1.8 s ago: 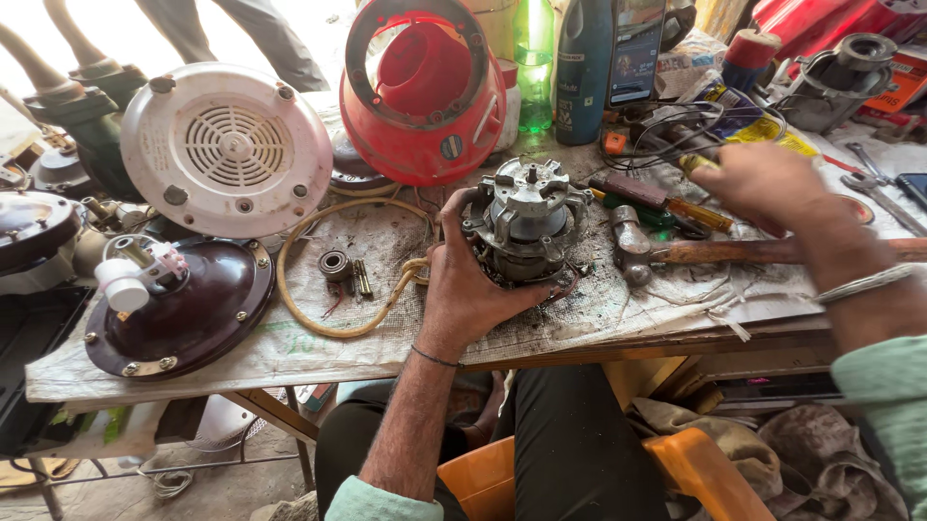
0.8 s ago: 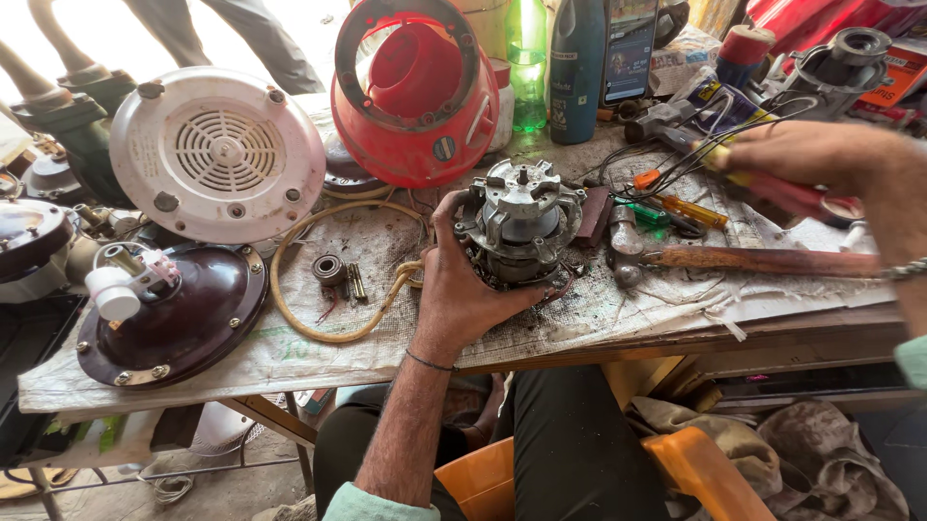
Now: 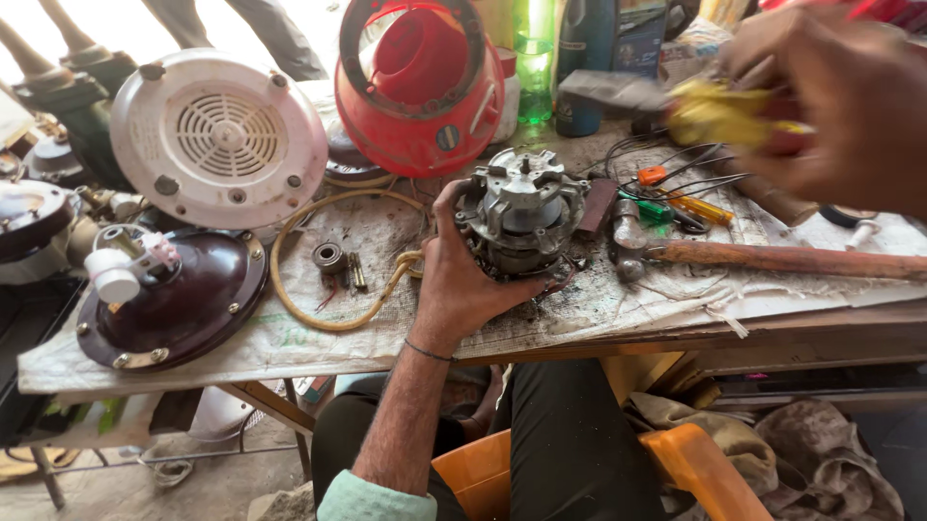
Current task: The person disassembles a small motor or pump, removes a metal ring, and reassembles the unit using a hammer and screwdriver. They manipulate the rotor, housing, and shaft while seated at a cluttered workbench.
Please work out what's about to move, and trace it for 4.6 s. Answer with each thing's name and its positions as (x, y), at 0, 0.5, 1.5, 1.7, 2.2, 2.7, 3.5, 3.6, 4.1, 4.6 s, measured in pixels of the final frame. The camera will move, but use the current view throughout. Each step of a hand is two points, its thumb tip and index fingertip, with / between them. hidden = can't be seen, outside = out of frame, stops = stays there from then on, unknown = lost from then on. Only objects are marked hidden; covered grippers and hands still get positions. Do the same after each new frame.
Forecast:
pliers with yellow and red handles: (695, 110) (617, 140) (589, 171) (607, 143) (588, 166) (589, 174) (592, 165) stops
right hand: (722, 147)/(726, 72) (640, 171)/(607, 136) (643, 186)/(591, 140) (628, 170)/(596, 130) (625, 180)/(582, 141) (636, 184)/(591, 139) (635, 180)/(591, 136) (637, 178)/(592, 134) (632, 181)/(583, 137) (622, 185)/(589, 145)

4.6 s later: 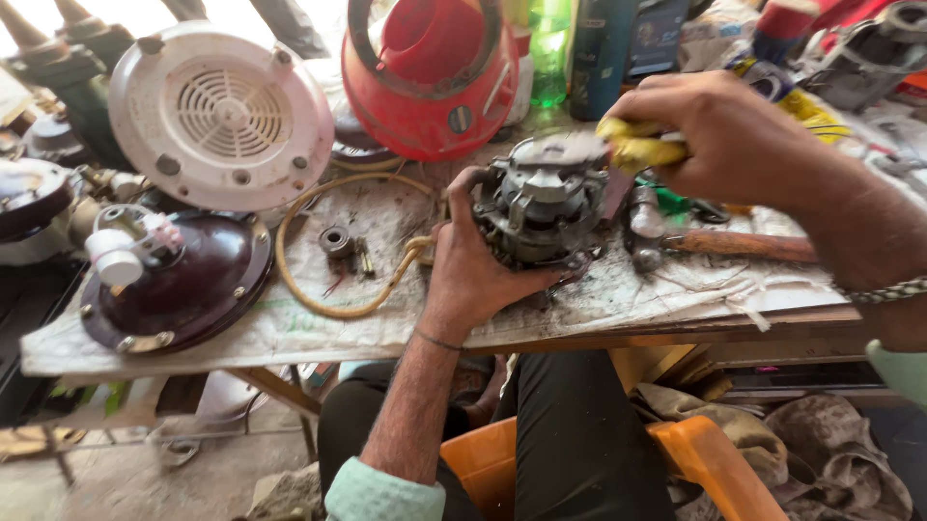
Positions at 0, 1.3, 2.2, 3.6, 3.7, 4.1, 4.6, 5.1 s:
pliers with yellow and red handles: (611, 146) (609, 159) (682, 42) (613, 159) (607, 160) (611, 154) (643, 58) (613, 94)
right hand: (644, 171)/(610, 128) (653, 175)/(611, 138) (667, 98)/(667, 64) (645, 162)/(624, 129) (639, 169)/(603, 136) (640, 162)/(616, 129) (645, 101)/(632, 73) (625, 139)/(612, 109)

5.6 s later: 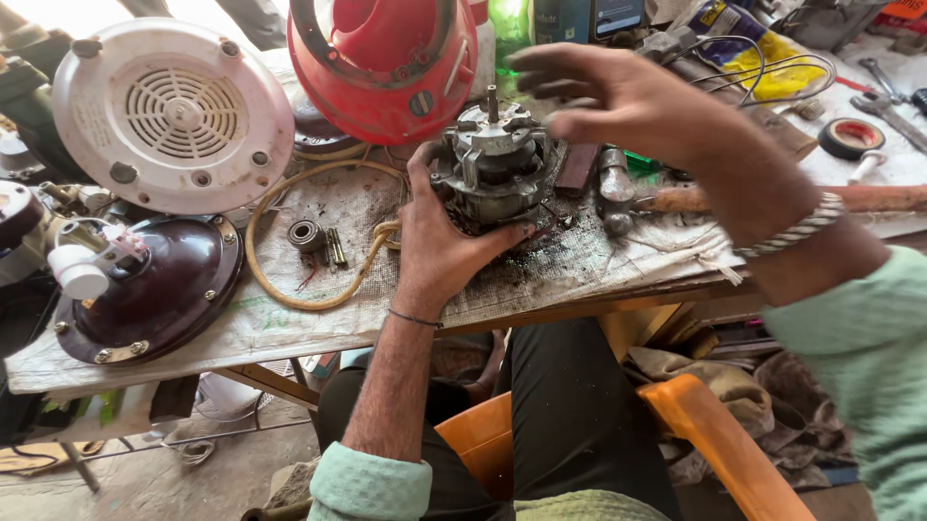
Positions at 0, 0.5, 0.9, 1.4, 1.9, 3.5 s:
pliers with yellow and red handles: (609, 89) (649, 130) stops
left hand: (529, 222)/(443, 129) (541, 203)/(453, 102) (541, 193)/(493, 95) (539, 193)/(506, 113) (546, 178)/(512, 110) (567, 193)/(490, 90)
right hand: (513, 136)/(482, 49) (430, 166)/(449, 88) (407, 166)/(437, 91) (407, 158)/(421, 99) (416, 148)/(417, 106) (410, 130)/(429, 92)

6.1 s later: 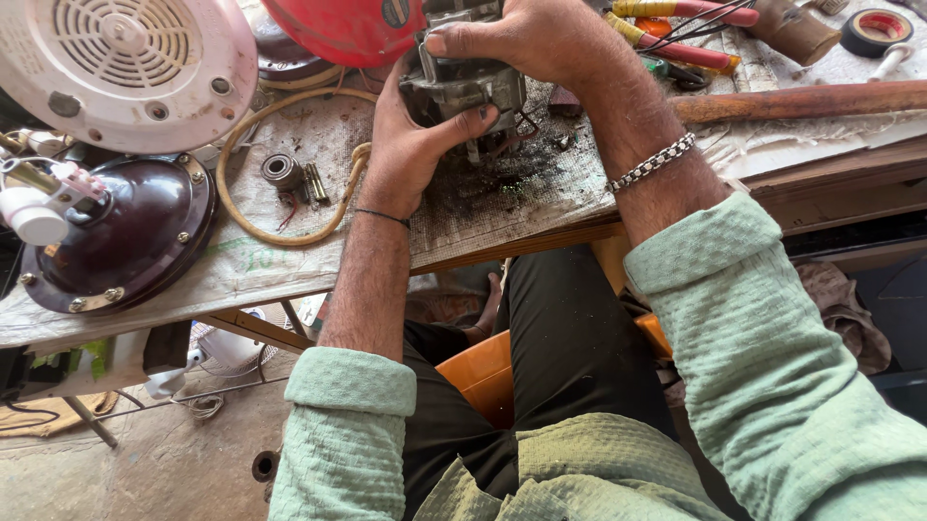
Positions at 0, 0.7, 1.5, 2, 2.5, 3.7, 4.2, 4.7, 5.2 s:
metal electric motor: (463, 80) (462, 79) (466, 84) (463, 65) (465, 60) (499, 71) (497, 82) stops
long brass-coloured bolt: (316, 182) (316, 182) (316, 182) hidden hidden outside (535, 77) (526, 95) (527, 95)
left hand: (544, 77)/outside (544, 74)/outside (532, 83)/outside (536, 71)/outside (535, 82)/outside (515, 132)/(461, 37) (520, 144)/(463, 36) (521, 145)/(470, 34) (524, 154)/(469, 32)
right hand: (360, 37)/(417, 16) (367, 36)/outside (387, 65)/outside (266, 160)/(283, 157) (260, 177)/(273, 176) outside (556, 69)/(553, 28) (541, 88)/(532, 41) (543, 89)/(530, 48)

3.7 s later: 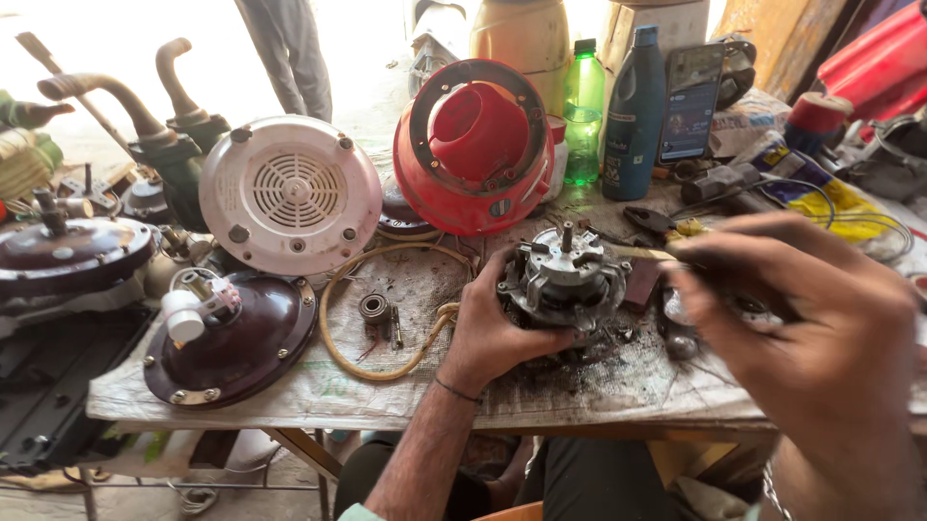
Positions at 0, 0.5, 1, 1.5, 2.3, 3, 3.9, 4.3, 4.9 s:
long brass-coloured bolt: (645, 253) (598, 310) (587, 319) (588, 319) (589, 307) (590, 301) (590, 292) (580, 317) (578, 315)
left hand: (572, 336)/(536, 248) (576, 349)/(539, 250) (576, 351)/(545, 251) (578, 359)/(544, 247) (581, 351)/(549, 249) (580, 350)/(559, 256) (565, 325)/(556, 250) (557, 346)/(552, 255) (564, 346)/(555, 256)
right hand: (675, 270)/(681, 244) (616, 308)/(617, 280) (601, 317)/(598, 283) (603, 318)/(596, 286) (598, 295)/(602, 273) (603, 298)/(597, 272) (597, 290)/(593, 269) (598, 317)/(591, 294) (590, 326)/(589, 295)

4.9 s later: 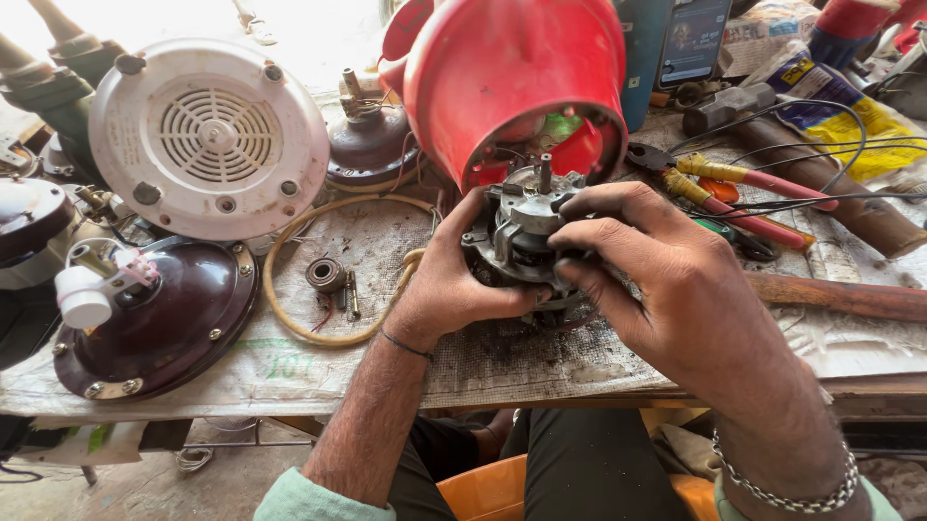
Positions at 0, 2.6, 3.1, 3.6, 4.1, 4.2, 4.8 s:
metal electric motor: (530, 236) (548, 244) stops
green-handled screwdriver: (713, 229) (713, 229) (713, 229) (707, 220) (826, 172) (830, 166) hidden
left hand: (542, 300)/(532, 195) (559, 318)/(546, 198) (546, 313)/(539, 197) stops
right hand: (571, 276)/(569, 240) (547, 66)/(558, 5) (695, 226)/(728, 217) (731, 253)/(759, 208) outside/(915, 137) outside/(918, 134) (845, 79)/(857, 13)

